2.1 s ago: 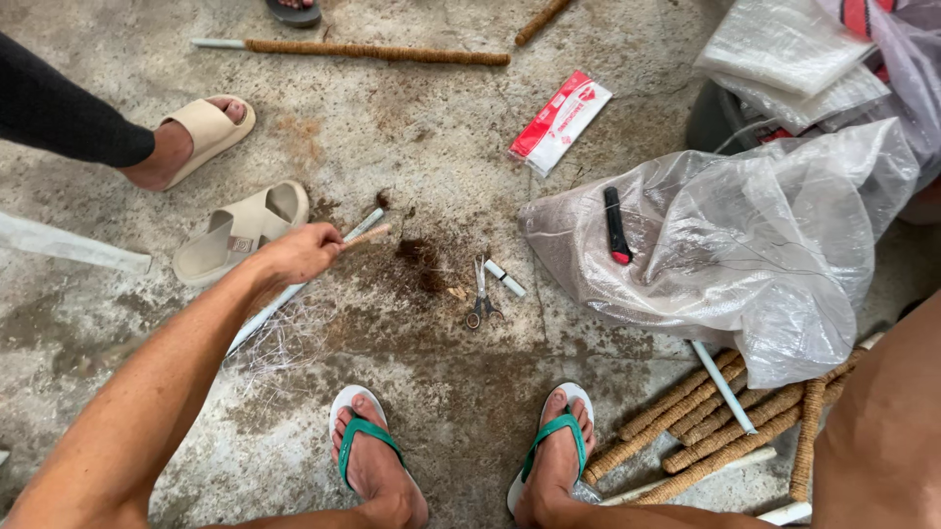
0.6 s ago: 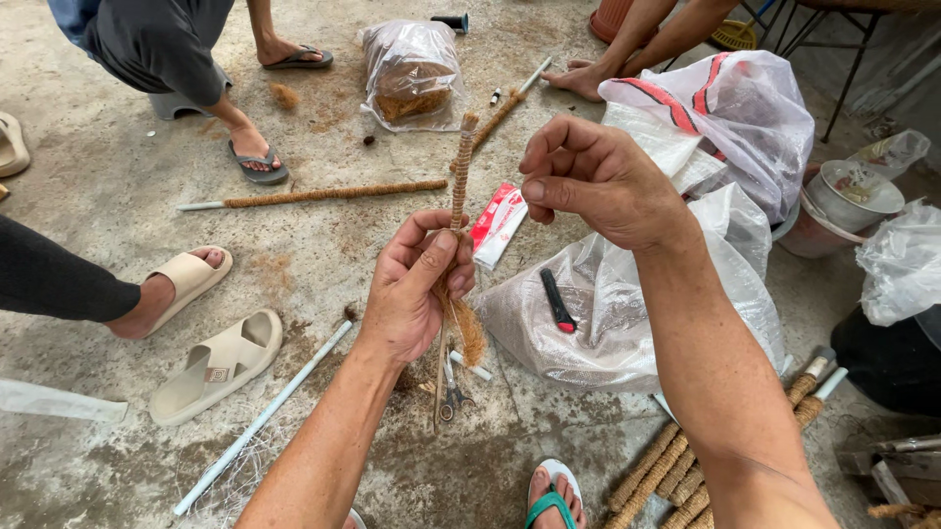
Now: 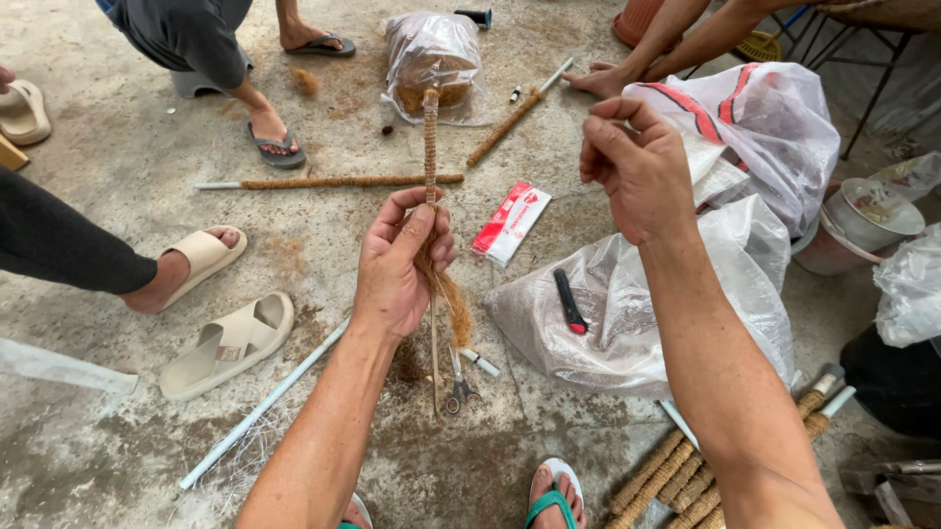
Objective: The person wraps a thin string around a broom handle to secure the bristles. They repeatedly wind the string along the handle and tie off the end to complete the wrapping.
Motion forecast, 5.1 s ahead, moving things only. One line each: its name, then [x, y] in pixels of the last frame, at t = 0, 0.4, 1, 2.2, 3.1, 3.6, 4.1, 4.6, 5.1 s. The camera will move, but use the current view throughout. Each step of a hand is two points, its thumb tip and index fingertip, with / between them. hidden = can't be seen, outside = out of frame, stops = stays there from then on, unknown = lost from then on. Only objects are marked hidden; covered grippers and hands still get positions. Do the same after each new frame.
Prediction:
thin stick wrapped in coconut fiber: [431, 228] [427, 229] [428, 231] [461, 235] [486, 237] [490, 247] [493, 239] [486, 230] [479, 230]
thin white string: hidden hidden [476, 212] [498, 211] [509, 224] [519, 242] [522, 238] [509, 224] hidden
left hand: [425, 209]/[431, 196] [421, 207]/[426, 193] [426, 217]/[429, 199] [444, 239]/[459, 217] [449, 241]/[468, 244] [472, 262]/[501, 261] [474, 279]/[491, 257] [469, 267]/[481, 242] [452, 245]/[471, 231]
right hand: [588, 129]/[589, 124] [473, 251]/[465, 252] [530, 178]/[515, 187] [489, 225]/[479, 217] [498, 240]/[490, 232] [505, 247]/[489, 234] [504, 241]/[492, 225] [498, 226]/[487, 211] [486, 227]/[477, 214]

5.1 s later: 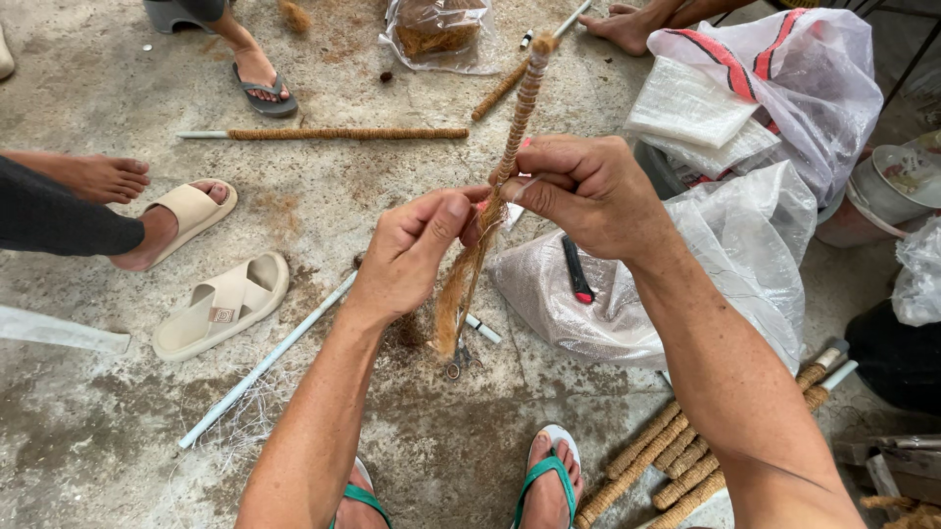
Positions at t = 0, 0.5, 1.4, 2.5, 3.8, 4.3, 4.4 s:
thin stick wrapped in coconut fiber: [497, 194] [493, 196] [501, 195] [503, 215] [505, 213] [509, 218] [510, 221]
left hand: [466, 210]/[487, 195] [478, 216]/[493, 201] [490, 226]/[507, 199] [496, 232]/[525, 228] [490, 230]/[520, 231] [489, 236]/[513, 237] [492, 242]/[521, 242]
right hand: [506, 191]/[496, 176] [500, 198]/[494, 179] [508, 198]/[503, 186] [519, 225]/[500, 200] [514, 228]/[501, 204] [516, 233]/[504, 212] [519, 236]/[506, 214]

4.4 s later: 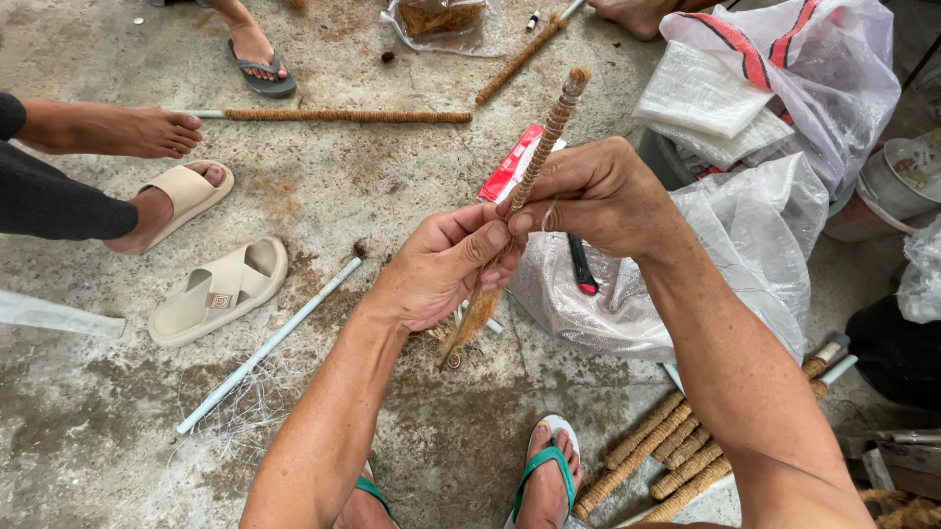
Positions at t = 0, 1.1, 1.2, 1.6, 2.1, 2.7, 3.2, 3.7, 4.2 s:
thin stick wrapped in coconut fiber: [513, 209] [509, 217] [510, 219] [510, 217] [515, 232] [567, 179] [565, 173] [575, 167] [565, 167]
thin white string: [550, 216] [551, 220] [549, 221] [547, 220] [553, 232] [611, 186] [617, 175] [617, 174] [609, 175]
left hand: [494, 231]/[524, 231] [499, 242]/[531, 240] [498, 240]/[531, 238] [495, 237]/[531, 236] [495, 256]/[520, 271] [500, 331]/[488, 278] [393, 407]/[390, 354] [363, 403]/[362, 359] [382, 393]/[382, 352]
right hand: [523, 225]/[509, 201] [525, 231]/[505, 208] [524, 231]/[506, 209] [521, 229]/[504, 207] [532, 249]/[508, 225] [573, 199]/[561, 172] [580, 184]/[573, 154] [580, 185]/[570, 154] [573, 189]/[560, 155]

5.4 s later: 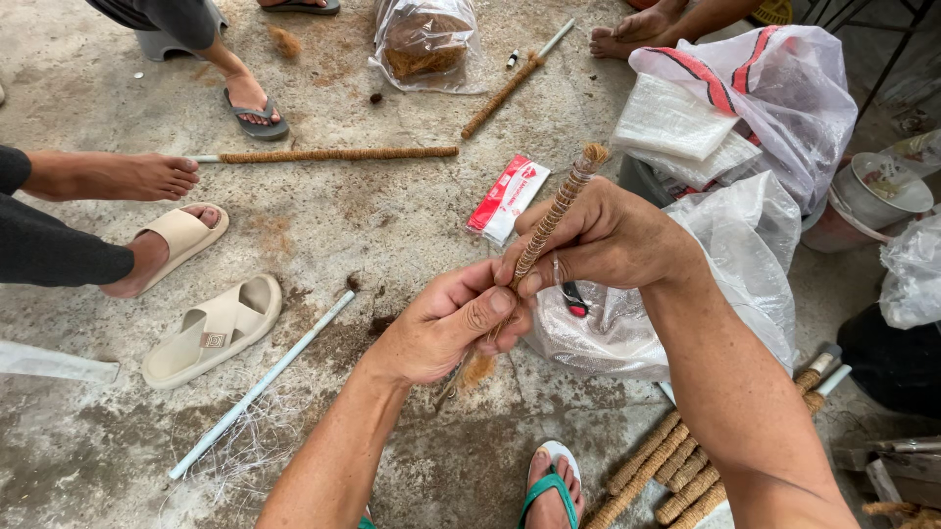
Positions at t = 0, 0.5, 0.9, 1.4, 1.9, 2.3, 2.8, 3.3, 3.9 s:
thin stick wrapped in coconut fiber: [522, 269] [520, 265] [516, 265] [517, 263] [497, 239] [497, 238] [421, 212] [443, 217] [475, 225]
thin white string: [559, 273] [558, 265] [553, 265] [552, 260] [531, 240] [529, 242] hidden hidden hidden
left hand: [503, 294]/[533, 293] [516, 299]/[542, 294] [487, 279]/[534, 279] [498, 287]/[522, 301] [489, 264]/[505, 218] [480, 261]/[511, 236] [420, 210]/[443, 217] [447, 219]/[472, 221] [476, 237]/[493, 244]
right hand: [532, 289]/[507, 276] [530, 281]/[508, 270] [531, 280]/[507, 271] [527, 280]/[505, 268] [512, 254]/[491, 235] [506, 250]/[486, 232] [508, 228]/[470, 203] [482, 264]/[480, 241] [489, 251]/[505, 228]

